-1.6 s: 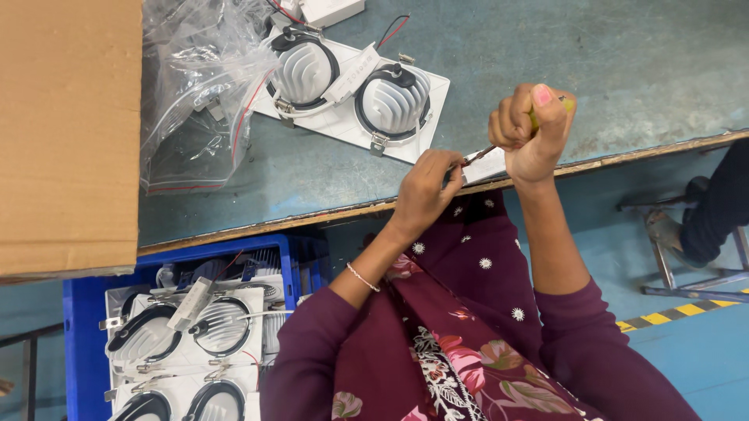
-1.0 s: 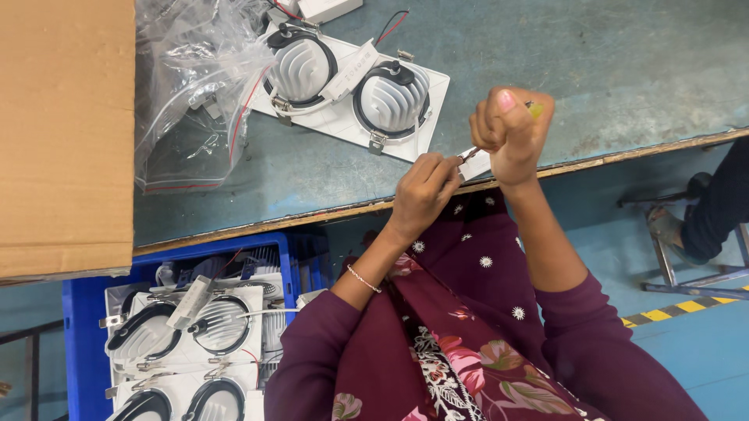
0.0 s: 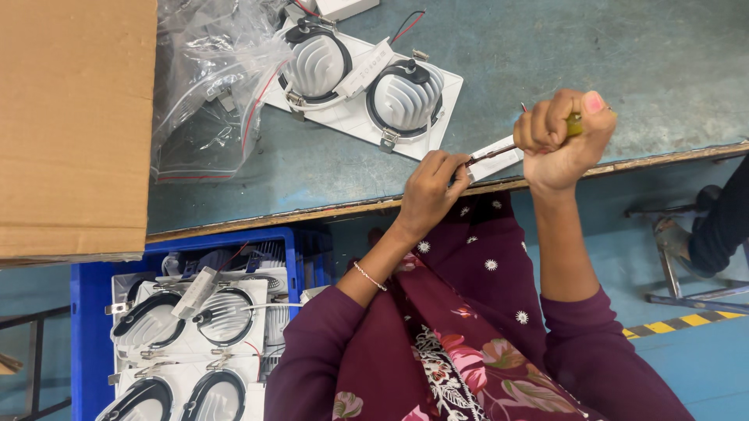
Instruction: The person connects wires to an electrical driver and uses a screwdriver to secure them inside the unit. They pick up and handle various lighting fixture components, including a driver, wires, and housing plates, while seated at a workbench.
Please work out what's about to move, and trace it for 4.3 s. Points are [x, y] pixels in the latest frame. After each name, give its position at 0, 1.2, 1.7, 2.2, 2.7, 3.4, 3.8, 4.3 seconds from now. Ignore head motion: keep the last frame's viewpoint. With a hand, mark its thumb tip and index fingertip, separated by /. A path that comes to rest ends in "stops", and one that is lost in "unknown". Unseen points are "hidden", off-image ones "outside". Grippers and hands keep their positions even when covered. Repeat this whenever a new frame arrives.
yellow-handled screwdriver: [543, 136] [577, 128] [522, 162] [518, 149] [533, 138] [520, 168] [561, 173] [544, 148]
white LED driver: [494, 158] [502, 161] [488, 169] [484, 171] [488, 165] [492, 164] [491, 159] [485, 160]
left hand: [462, 168]/[464, 158] [452, 162]/[450, 144] [463, 163]/[461, 142] [457, 167]/[459, 168] [453, 177]/[451, 173] [459, 174]/[460, 170] [449, 169]/[446, 164] [453, 170]/[448, 164]
right hand: [600, 98]/[561, 142] [527, 115]/[543, 129] [476, 157]/[477, 153] [473, 164]/[470, 163] [484, 152]/[482, 152] [477, 169]/[479, 167] [573, 136]/[553, 150] [633, 123]/[560, 162]

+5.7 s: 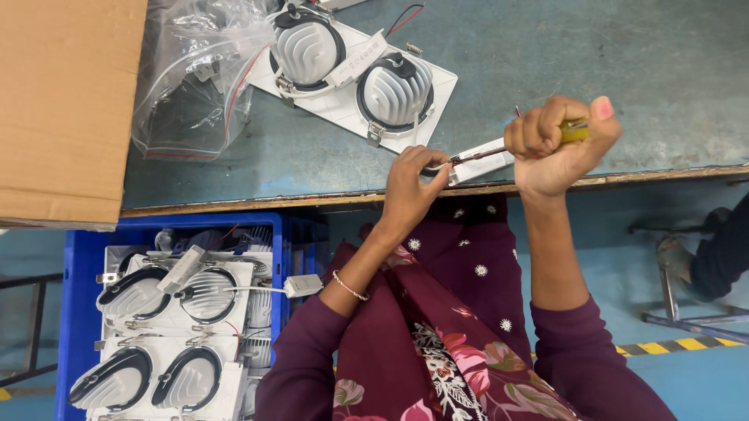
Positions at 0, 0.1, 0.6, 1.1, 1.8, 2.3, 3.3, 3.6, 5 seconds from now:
yellow-handled screwdriver: [541, 140] [541, 140] [539, 139] [534, 139] [526, 144] [556, 152] [532, 134] [523, 110] [521, 109]
white LED driver: [482, 160] [484, 160] [482, 161] [483, 161] [483, 164] [503, 154] [498, 156] stops
left hand: [448, 169]/[443, 163] [448, 168]/[445, 164] [449, 169]/[444, 164] [451, 168]/[446, 164] [457, 164]/[449, 164] [472, 156]/[465, 151] [471, 155]/[467, 148] [468, 156]/[465, 146] [466, 152]/[464, 147]
right hand: [616, 105]/[557, 152] [613, 104]/[557, 152] [607, 103]/[552, 151] [605, 103]/[551, 151] [586, 108]/[542, 154] [636, 134]/[570, 164] [591, 101]/[549, 142] [567, 61]/[537, 116] [560, 54]/[536, 107]

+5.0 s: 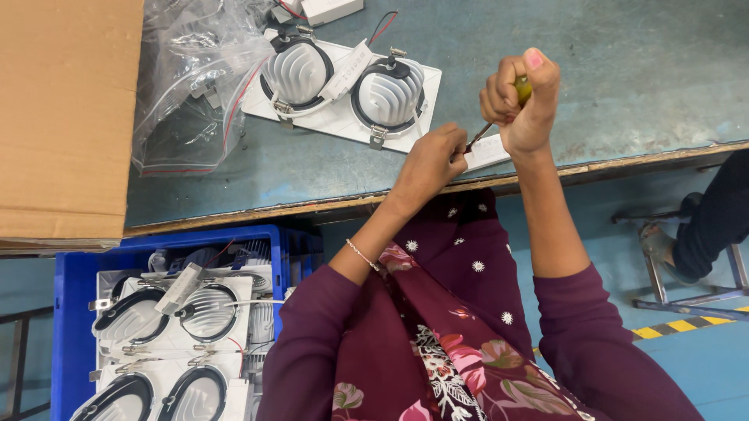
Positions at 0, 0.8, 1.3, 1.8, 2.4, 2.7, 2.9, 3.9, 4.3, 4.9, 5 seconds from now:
yellow-handled screwdriver: [508, 105] [507, 108] [507, 108] [505, 110] [500, 110] [579, 114] [619, 114] [574, 113] stops
white LED driver: [487, 152] [484, 153] [485, 154] [485, 156] [486, 157] [504, 153] [508, 155] [489, 157] [494, 157] [502, 163] [499, 164]
left hand: [458, 152]/[456, 148] [454, 162]/[461, 152] [460, 161]/[462, 153] [459, 160]/[457, 152] [464, 157]/[463, 154] [466, 160]/[470, 151] [471, 159]/[473, 153] [431, 126]/[436, 112] [289, 24]/[270, 4] [289, 26]/[274, 11] outside
right hand: [539, 53]/[521, 104] [535, 57]/[518, 107] [534, 58]/[518, 108] [534, 61]/[518, 109] [526, 64]/[514, 111] [658, 91]/[592, 119] [714, 126]/[670, 129] [510, 132]/[513, 135] [515, 134]/[520, 132] [518, 140]/[524, 144] [516, 143]/[523, 147]

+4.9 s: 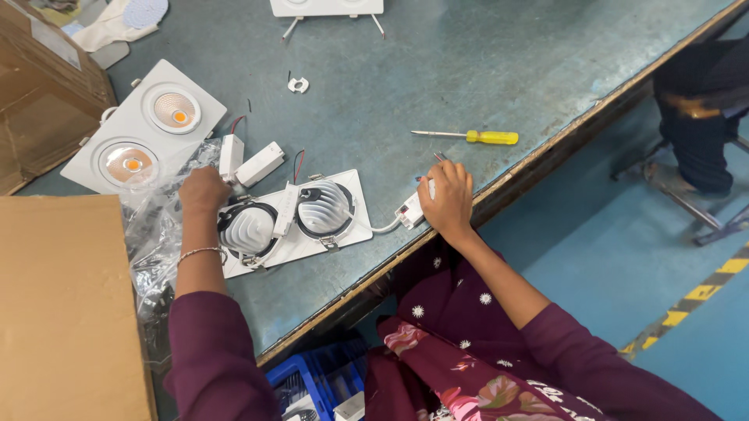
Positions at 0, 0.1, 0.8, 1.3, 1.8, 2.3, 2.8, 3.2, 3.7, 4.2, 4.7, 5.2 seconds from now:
white LED driver: [420, 203] [419, 205] [413, 197] [406, 205] [402, 208] [403, 206] [409, 205] [398, 199] [408, 210] [403, 211] [277, 173] [257, 215]
small grey terminal cover: hidden hidden [395, 227] [403, 195] [395, 204] [394, 208] [401, 211] [387, 211] [398, 215] [393, 215] [283, 201] [279, 226]
left hand: [231, 186]/[216, 182] [218, 170]/[209, 170] [396, 233]/[411, 227] [382, 222]/[379, 217] [381, 223]/[379, 218] [380, 222]/[378, 218] [378, 222]/[377, 217] [391, 223]/[377, 206] [396, 224]/[388, 213] [396, 224]/[385, 213] [275, 214]/[289, 204] [294, 222]/[257, 225]
right hand: [422, 181]/[429, 181] [422, 183]/[429, 183] [404, 234]/[394, 215] [411, 203]/[403, 186] [401, 213]/[389, 197] [396, 214]/[392, 201] [402, 208]/[396, 199] [400, 216]/[392, 211] [402, 224]/[402, 205] [398, 223]/[395, 206] [399, 156]/[403, 143] [340, 226]/[338, 192]

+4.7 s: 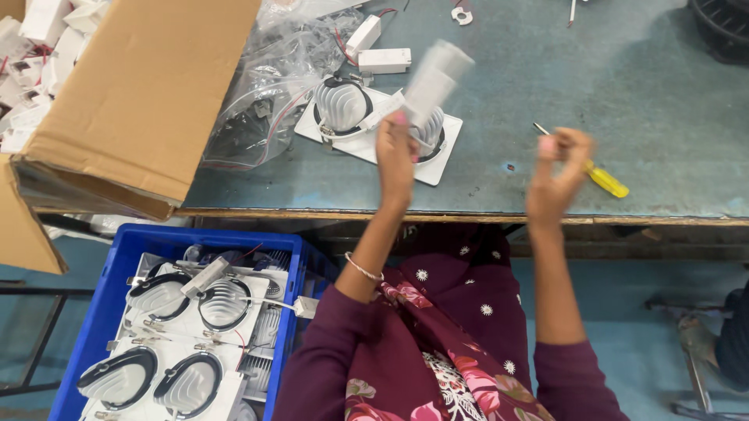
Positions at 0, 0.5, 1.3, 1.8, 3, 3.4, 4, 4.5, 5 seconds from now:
white LED driver: [432, 82] [382, 109] [390, 111] [383, 108] [411, 136] [434, 126] [455, 134] outside outside
white twin-lamp light fixture: [376, 130] [385, 136] [383, 136] [382, 137] [446, 141] [436, 149] [451, 168] [703, 165] [732, 165]
small grey terminal cover: [413, 111] [388, 132] [387, 128] [385, 125] [430, 155] [435, 153] [446, 164] [706, 153] outside
left hand: [401, 116]/[413, 118] [402, 138]/[371, 118] [389, 160]/[388, 135] [379, 163]/[397, 129] [423, 183]/[440, 159] [434, 182]/[445, 158] [447, 197]/[460, 173] [517, 171]/[532, 141] [424, 160]/[411, 128]
right hand: [546, 140]/[554, 134] [433, 171]/[453, 141] [448, 165]/[455, 157] [448, 171]/[451, 162] [509, 142]/[503, 151] [505, 171]/[496, 169] [508, 201]/[495, 182] [743, 228]/outside outside

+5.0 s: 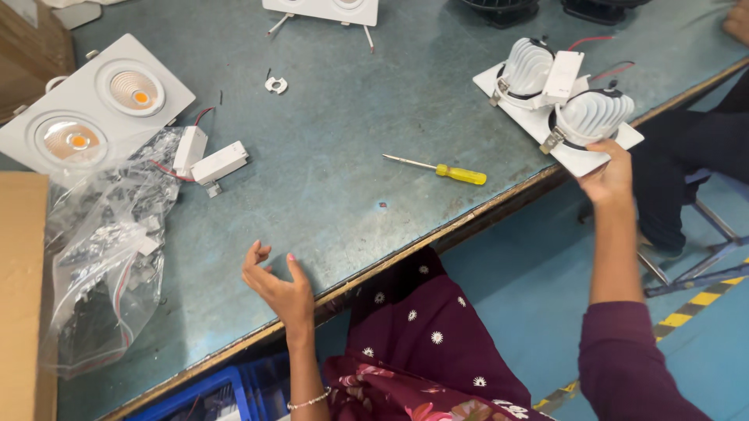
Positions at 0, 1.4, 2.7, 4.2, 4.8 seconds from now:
white LED driver: [563, 76] hidden [519, 95] stops
white twin-lamp light fixture: [558, 110] [543, 83] stops
white twin-lamp light fixture: [321, 9] outside [287, 206] [273, 209] [271, 208]
left hand: [291, 259]/[257, 242] [311, 246]/[308, 240] [269, 221]/[276, 220] [365, 239]/[367, 234] [359, 233]/[362, 228]
right hand: [595, 144]/[589, 131] [347, 10]/outside [386, 267]/[388, 252] [374, 237]/[376, 218] [369, 229]/[368, 223]

